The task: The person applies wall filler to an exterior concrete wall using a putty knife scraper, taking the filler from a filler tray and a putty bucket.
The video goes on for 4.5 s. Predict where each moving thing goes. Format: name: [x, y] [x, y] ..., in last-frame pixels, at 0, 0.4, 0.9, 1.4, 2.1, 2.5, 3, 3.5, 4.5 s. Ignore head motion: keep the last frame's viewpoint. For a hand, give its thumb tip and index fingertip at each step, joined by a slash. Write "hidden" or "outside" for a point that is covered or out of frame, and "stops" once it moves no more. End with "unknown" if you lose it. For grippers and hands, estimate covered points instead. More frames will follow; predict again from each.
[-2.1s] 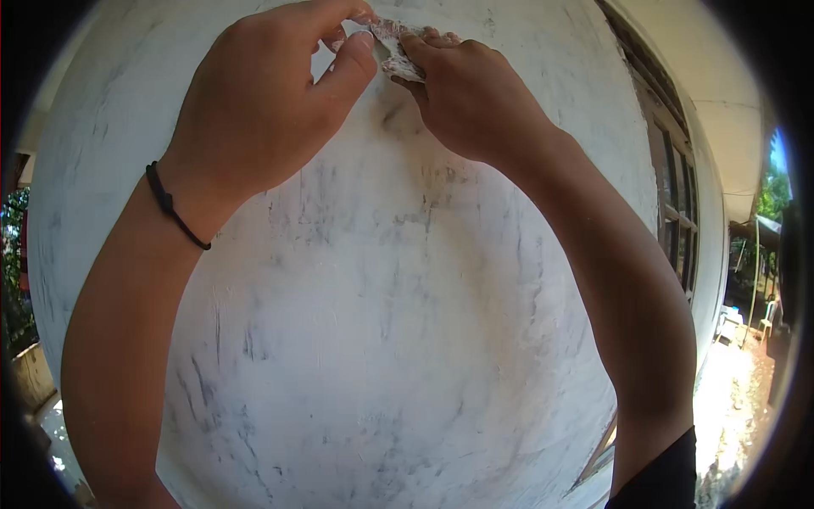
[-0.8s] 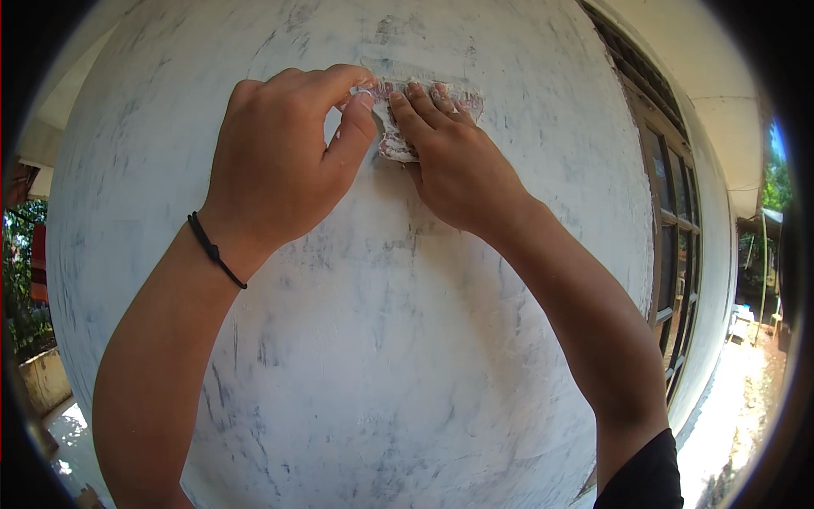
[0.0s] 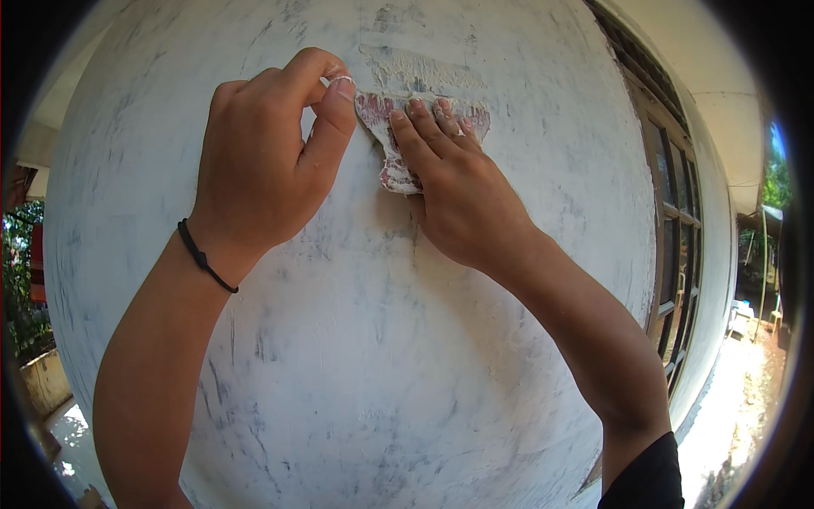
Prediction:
red plastic putty scraper: [415, 131] [413, 128] [414, 127] [418, 153] [446, 120] [435, 127] [431, 177] [425, 156] [430, 167]
left hand: [339, 84]/[333, 87] [329, 83]/[329, 77] [321, 60]/[319, 66] [351, 81]/[349, 78] [351, 43]/[353, 48] [325, 73]/[328, 84] [288, 67]/[301, 85] [267, 96]/[295, 90] [394, 106]/[397, 80]
right hand: [425, 167]/[405, 110] [426, 160]/[402, 111] [418, 163]/[406, 111] [419, 193]/[405, 137] [454, 154]/[438, 108] [437, 159]/[423, 107] [433, 224]/[424, 161] [398, 221]/[410, 148] [387, 234]/[409, 152]

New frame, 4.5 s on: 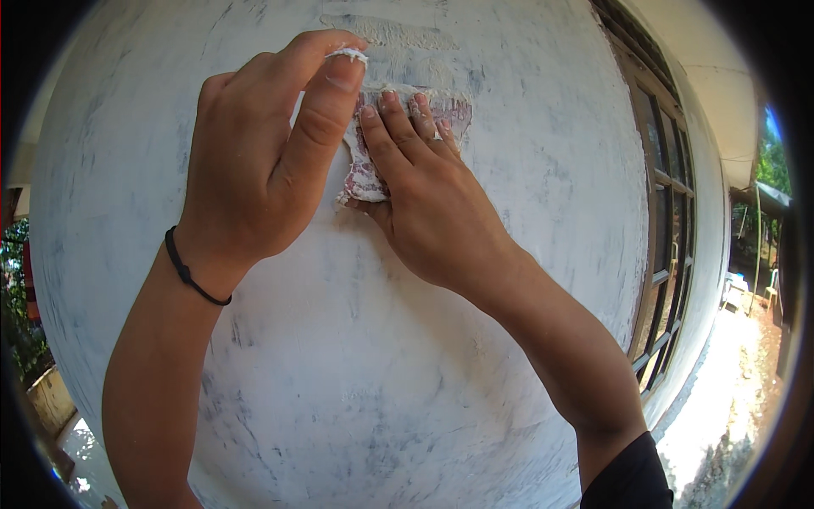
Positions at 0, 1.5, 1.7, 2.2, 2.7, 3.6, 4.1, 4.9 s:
red plastic putty scraper: [398, 134] [396, 144] [416, 149] [455, 156] [397, 166] [383, 178] [398, 218] [407, 122]
left hand: [337, 69]/[353, 46] [241, 151]/[264, 122] [224, 175]/[253, 137] [171, 178]/[232, 138] [198, 164]/[231, 128] [251, 198]/[277, 141] [198, 202]/[236, 143] [199, 231]/[253, 157]
right hand: [358, 206]/[376, 119] [412, 120]/[416, 91] [430, 122]/[438, 96] [481, 138]/[495, 125] [429, 186]/[409, 147] [398, 234]/[381, 182] [421, 271]/[398, 219] [416, 90]/[416, 71]

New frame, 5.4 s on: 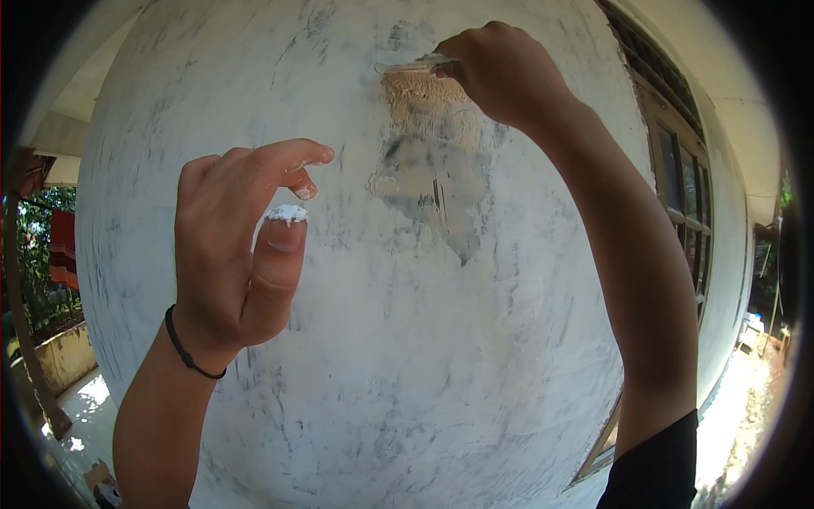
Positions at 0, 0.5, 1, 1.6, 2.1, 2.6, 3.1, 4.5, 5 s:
red plastic putty scraper: [424, 65] [427, 299] [452, 157] [426, 213] [425, 111] [419, 112] [547, 107] [505, 112] [439, 175]
left hand: [296, 214]/[314, 163] [320, 240]/[341, 183] [312, 212]/[324, 176] [306, 199]/[324, 162] [323, 195]/[339, 157] [262, 204]/[295, 158] [263, 197]/[305, 153] [279, 178]/[338, 138] [267, 158]/[324, 118]
right hand: [451, 68]/[445, 57] [439, 338]/[430, 307] [457, 136]/[462, 119] [431, 255]/[422, 226] [448, 135]/[437, 122] [426, 84]/[440, 107] [554, 79]/[562, 99] [533, 79]/[525, 98] [445, 212]/[436, 187]

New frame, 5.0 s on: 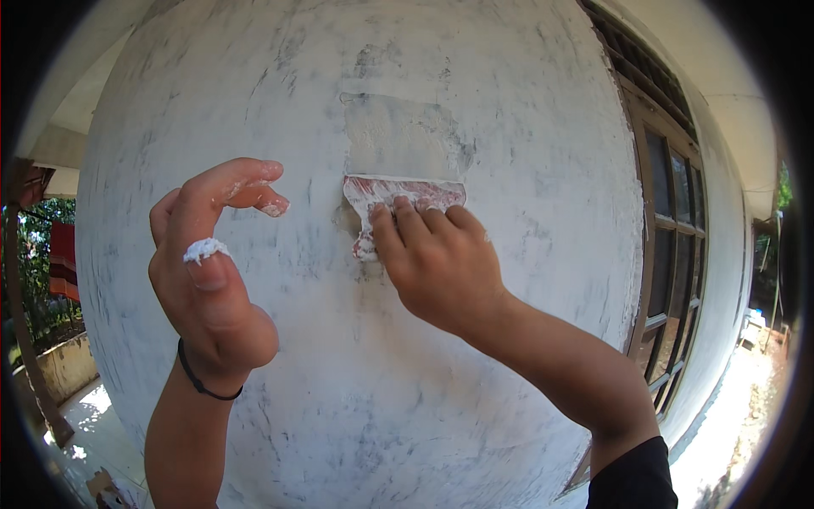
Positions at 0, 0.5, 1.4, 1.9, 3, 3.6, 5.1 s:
red plastic putty scraper: [397, 205] [388, 423] [394, 66] [394, 309] [485, 128] [357, 375] [502, 187]
left hand: [197, 247]/[262, 177] [229, 291]/[282, 226] [222, 283]/[273, 223] [260, 312]/[296, 245] [251, 307]/[297, 235] [181, 393]/[237, 264] [91, 375]/[183, 232]
right hand: [404, 241]/[394, 216] [421, 440]/[398, 420] [432, 75]/[421, 69] [394, 344]/[399, 330] [496, 135]/[504, 141] [388, 397]/[393, 387] [522, 162]/[522, 176]

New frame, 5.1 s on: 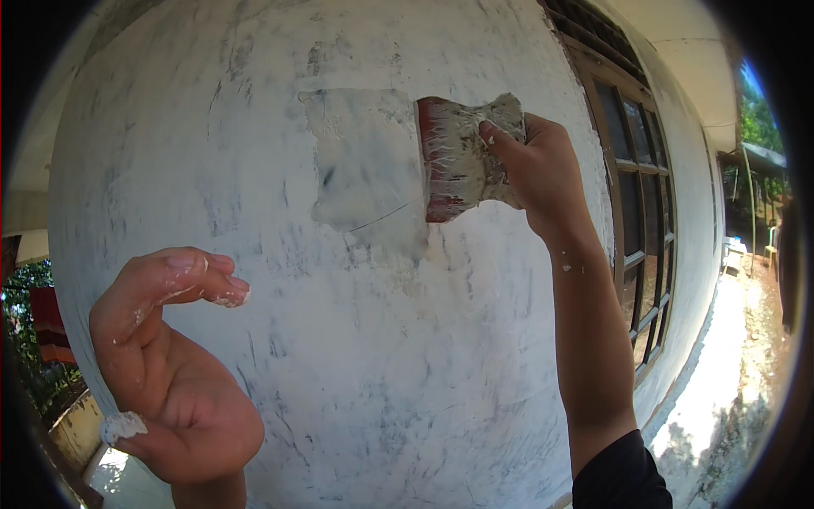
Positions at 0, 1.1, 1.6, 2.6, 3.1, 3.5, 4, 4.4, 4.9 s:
red plastic putty scraper: [464, 154] [387, 165] [302, 306] [510, 184] [511, 334] [496, 131] [509, 293] [535, 194] [473, 222]
left hand: [117, 430]/[177, 254] [50, 359]/[137, 231] [116, 411]/[331, 169] [623, 378]/[569, 332] [531, 392]/[500, 343] [513, 406]/[486, 345] [542, 397]/[513, 338] [549, 395]/[521, 338] [500, 458]/[481, 357]
right hand: [480, 128]/[481, 141] [367, 199]/[374, 181] [313, 296]/[315, 291] [526, 204]/[515, 193] [539, 329]/[525, 316] [517, 121]/[503, 105] [536, 292]/[528, 278] [552, 180]/[553, 187] [470, 245]/[472, 239]

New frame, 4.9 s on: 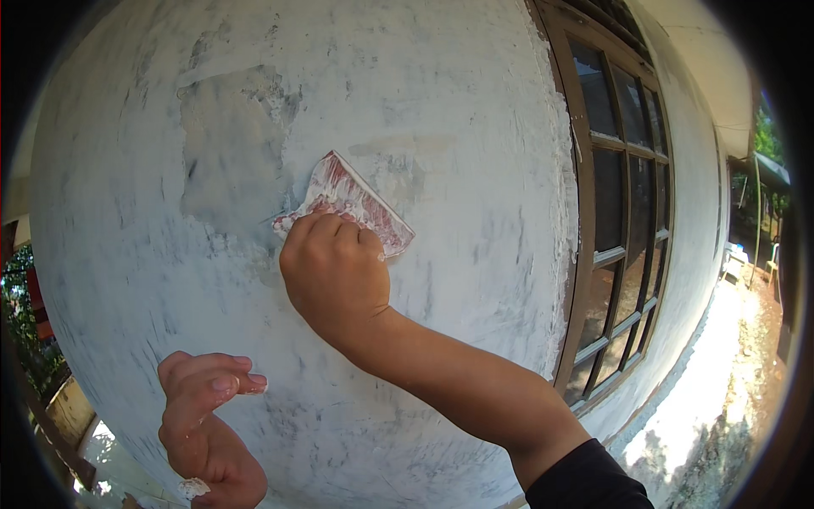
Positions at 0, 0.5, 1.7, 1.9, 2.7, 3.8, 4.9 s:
red plastic putty scraper: [343, 206] [388, 175] [384, 304] [391, 190] [258, 221] [579, 252] [473, 217]
left hand: [201, 483]/[230, 379] [259, 477]/[293, 366] [231, 498]/[265, 383] [204, 452]/[263, 321] [127, 497]/[139, 396] [554, 347]/[529, 292] [471, 341]/[442, 266]
right hand: [338, 234]/[341, 227] [417, 162]/[432, 168] [403, 316]/[393, 300] [409, 168]/[417, 183] [277, 221]/[291, 230] [597, 229]/[586, 243] [480, 257]/[474, 229]

